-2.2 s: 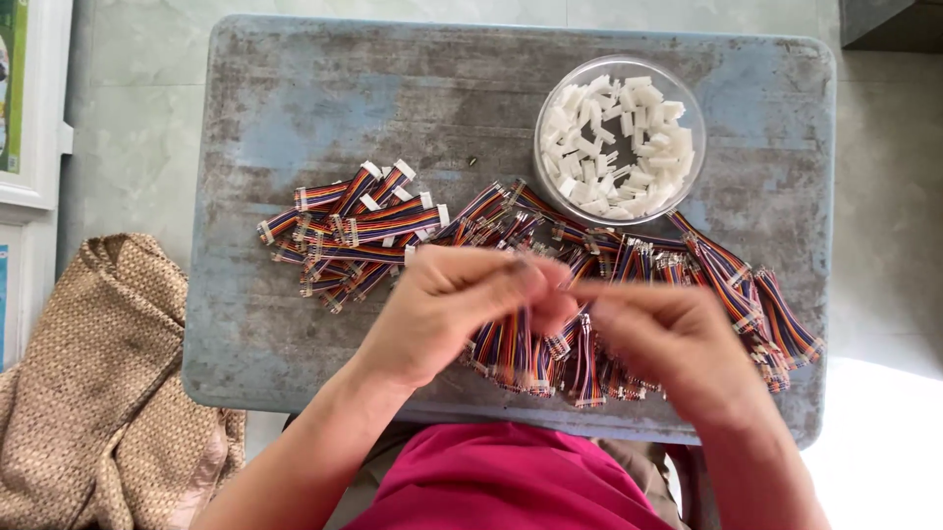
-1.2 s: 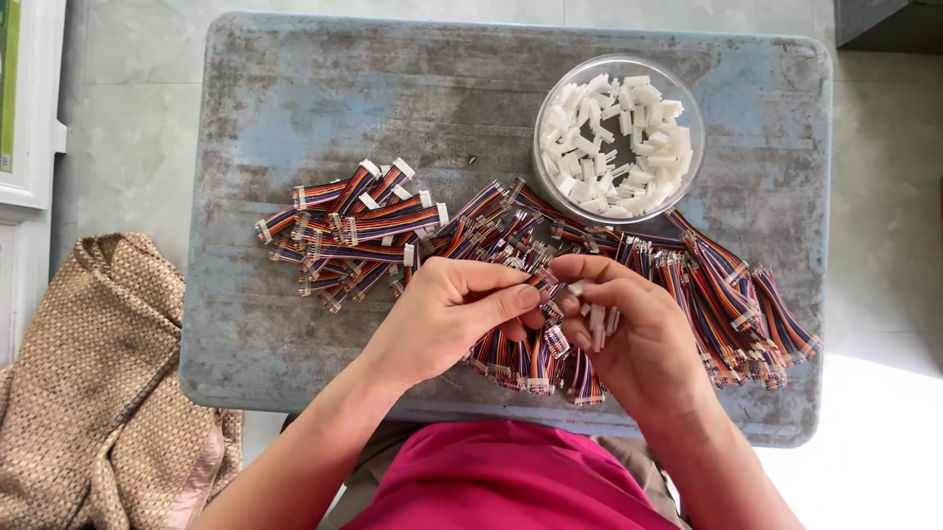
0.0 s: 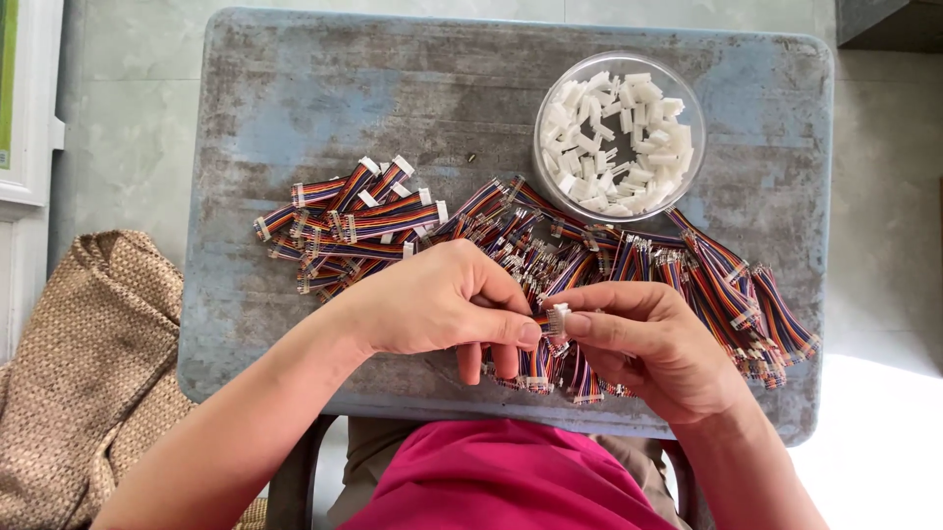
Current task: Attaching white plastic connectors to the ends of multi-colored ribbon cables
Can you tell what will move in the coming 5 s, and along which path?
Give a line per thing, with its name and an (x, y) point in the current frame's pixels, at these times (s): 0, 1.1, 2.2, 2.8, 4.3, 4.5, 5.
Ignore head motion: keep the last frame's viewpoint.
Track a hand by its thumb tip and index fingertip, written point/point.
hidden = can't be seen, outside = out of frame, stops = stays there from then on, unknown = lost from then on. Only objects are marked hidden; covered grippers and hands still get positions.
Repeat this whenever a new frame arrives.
multi-colored ribbon cable: (508, 327) (509, 308) (503, 308) hidden (392, 239) stops
multi-colored ribbon cable: hidden hidden hidden hidden (515, 291) (539, 350) (522, 295)
white plastic connector: (558, 317) (553, 306) (546, 305) hidden (442, 233) stops
handful of white plastic connectors: hidden hidden (588, 318) hidden hidden hidden (611, 340)
left hand: (533, 338)/(535, 354) (533, 310)/(538, 330) (521, 308)/(513, 337) (446, 239)/(439, 186) (512, 253)/(542, 243) (571, 323)/(583, 339) (539, 292)/(557, 298)
right hand: (570, 323)/(553, 303) (550, 320)/(553, 307) (533, 318)/(538, 302) (682, 230)/(658, 226) (532, 345)/(523, 344) (582, 297)/(556, 294) (588, 296)/(560, 246)

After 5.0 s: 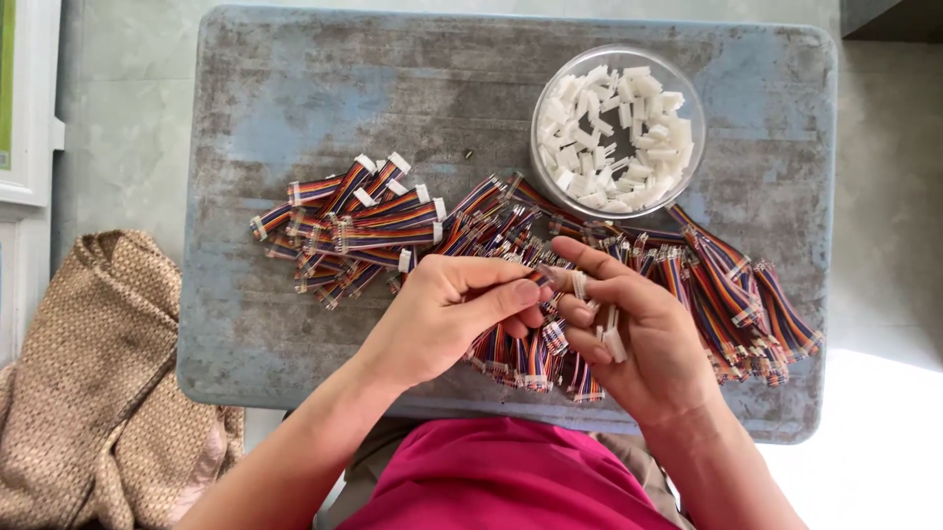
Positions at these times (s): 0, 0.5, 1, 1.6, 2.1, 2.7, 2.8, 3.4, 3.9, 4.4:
multi-colored ribbon cable: (519, 294) (516, 326) (496, 337) (497, 328) (497, 327) (494, 321) (496, 322) (507, 305) (503, 305) (498, 290)
white plastic connector: (579, 284) (566, 317) (561, 315) (556, 313) (556, 313) (552, 312) (552, 313) (556, 296) (551, 299) (540, 293)
handful of white plastic connectors: (610, 339) (622, 363) hidden hidden hidden hidden hidden hidden (605, 318) (591, 315)
left hand: (536, 291)/(554, 297) (543, 326)/(558, 342) (542, 337)/(533, 356) (537, 331)/(529, 350) (536, 331)/(524, 354) (533, 321)/(518, 344) (533, 325)/(518, 344) (549, 323)/(523, 349) (537, 327)/(495, 333) (524, 297)/(491, 310)
right hand: (586, 294)/(558, 244) (564, 327)/(538, 302) (571, 329)/(552, 302) (569, 329)/(548, 299) (566, 328)/(551, 303) (561, 324)/(551, 300) (559, 322)/(550, 301) (555, 306)/(551, 293) (549, 313)/(548, 298) (537, 303)/(535, 291)

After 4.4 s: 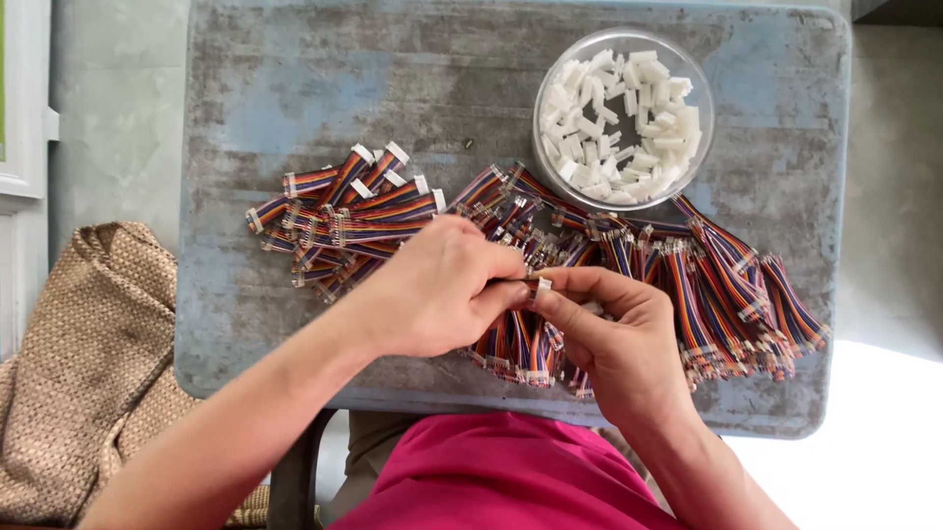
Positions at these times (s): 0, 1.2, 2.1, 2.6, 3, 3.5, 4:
multi-colored ribbon cable: (498, 284) (374, 210) stops
multi-colored ribbon cable: hidden (511, 293) (552, 220) (565, 236) (551, 250) (543, 256) (535, 264)
white plastic connector: (542, 287) (420, 188) stops
handful of white plastic connectors: (594, 309) hidden hidden (612, 362) hidden hidden hidden
left hand: (526, 290)/(491, 304) (547, 332)/(540, 319) (549, 224)/(558, 224) (559, 261)/(565, 260) (538, 267)/(592, 285) (555, 290)/(582, 276) (559, 292)/(578, 276)
right hand: (539, 297)/(537, 284) (554, 310)/(546, 350) (560, 289)/(552, 275) (569, 306)/(543, 312) (569, 293)/(563, 305) (541, 313)/(541, 336) (540, 309)/(581, 351)

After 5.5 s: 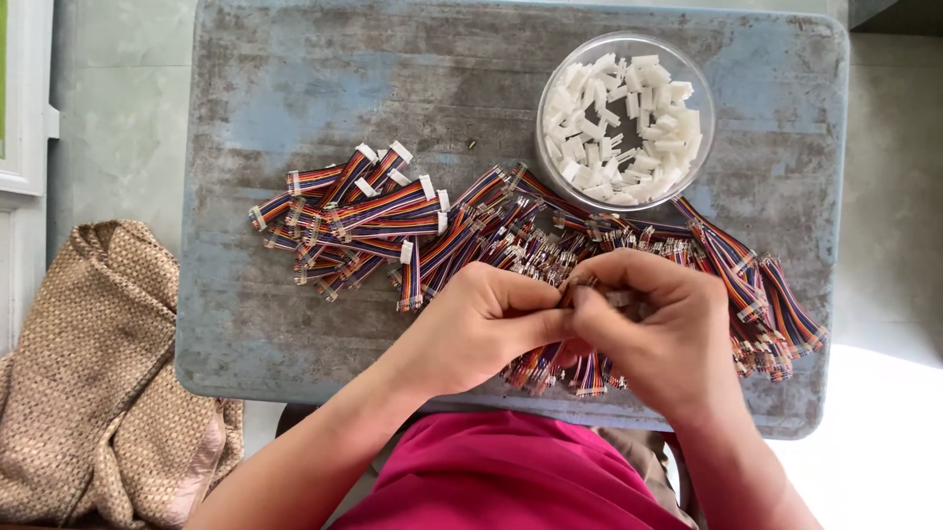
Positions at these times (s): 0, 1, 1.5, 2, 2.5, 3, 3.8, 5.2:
multi-colored ribbon cable: (551, 336) (533, 311) (526, 302) (510, 318) (502, 326) (521, 336) (495, 339) (505, 324)
white plastic connector: hidden hidden (585, 293) (586, 289) (577, 301) (567, 313) (567, 322) (561, 314)
left hand: (588, 321)/(567, 364) (571, 299)/(582, 315) (555, 290)/(572, 301) (545, 310)/(558, 316) (539, 312)/(554, 315) (559, 346)/(557, 365) (547, 338)/(547, 356) (544, 323)/(535, 340)
right hand: (585, 298)/(571, 296) (586, 265)/(564, 265) (600, 285)/(568, 247) (597, 286)/(555, 256) (578, 317)/(559, 294) (577, 333)/(567, 298) (579, 330)/(558, 310) (567, 327)/(563, 311)

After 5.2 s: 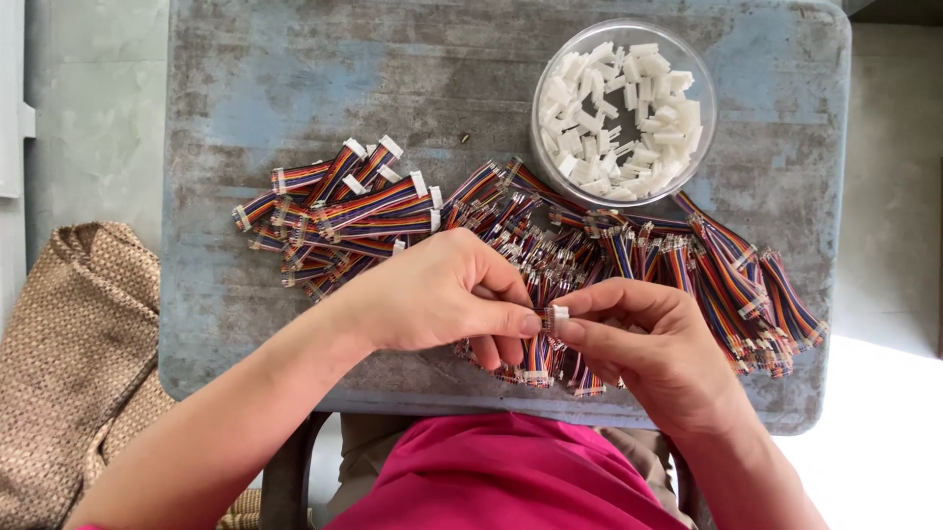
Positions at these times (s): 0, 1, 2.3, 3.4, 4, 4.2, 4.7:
multi-colored ribbon cable: (501, 330) (502, 300) (353, 143) stops
multi-colored ribbon cable: hidden hidden (614, 265) (549, 332) (523, 255) (527, 268) (521, 309)
white plastic connector: (558, 318) (554, 296) (390, 165) stops
white plastic connector: hidden hidden hidden hidden (578, 247) (573, 258) (565, 291)
left hand: (541, 328)/(532, 346) (531, 302)/(490, 312) (626, 321)/(650, 289) (606, 296)/(587, 339) (552, 243)/(566, 249) (557, 274)/(577, 274) (564, 322)/(573, 335)
right hand: (564, 331)/(560, 314) (547, 309)/(546, 291) (625, 324)/(614, 350) (582, 274)/(572, 282) (592, 258)/(574, 221) (595, 251)/(576, 239) (577, 296)/(551, 266)

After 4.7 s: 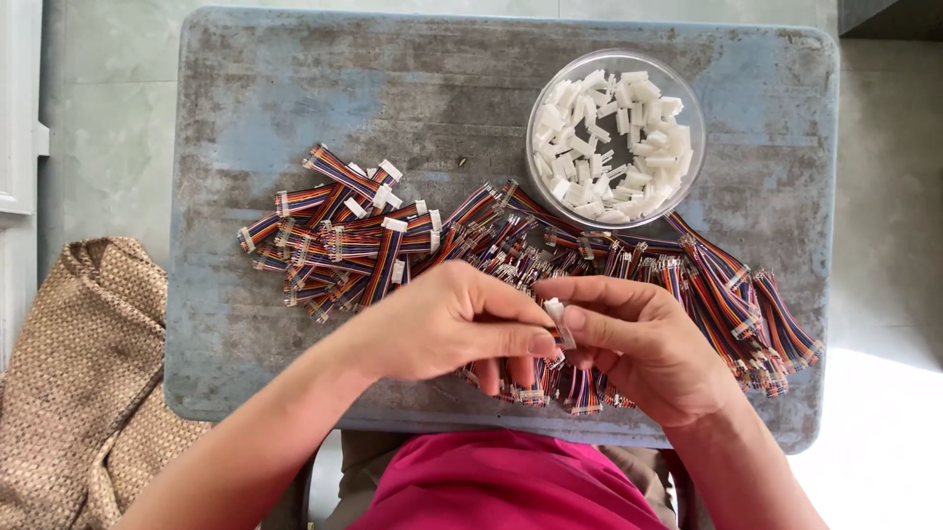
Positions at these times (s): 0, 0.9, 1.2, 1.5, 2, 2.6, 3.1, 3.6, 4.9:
multi-colored ribbon cable: (511, 336) (506, 332) (502, 333) (508, 320) (511, 316) (514, 317) (498, 306) hidden (384, 269)
multi-colored ribbon cable: hidden hidden hidden hidden hidden hidden hidden (681, 333) (563, 382)
white plastic connector: (557, 315) (562, 319) (561, 321) (560, 308) (561, 306) (556, 314) (544, 306) hidden (423, 237)
left hand: (553, 350)/(562, 361) (528, 314)/(517, 334) (535, 323)/(521, 346) (549, 332)/(532, 359) (541, 324)/(515, 358) (533, 327)/(493, 348) (530, 313)/(498, 333) (519, 286)/(527, 258) (610, 353)/(609, 378)
right hand: (568, 321)/(543, 290) (572, 311)/(563, 291) (561, 318)/(555, 298) (560, 318)/(556, 302) (564, 316)/(562, 296) (554, 326)/(552, 305) (565, 311)/(551, 300) (697, 387)/(704, 390) (615, 310)/(587, 303)

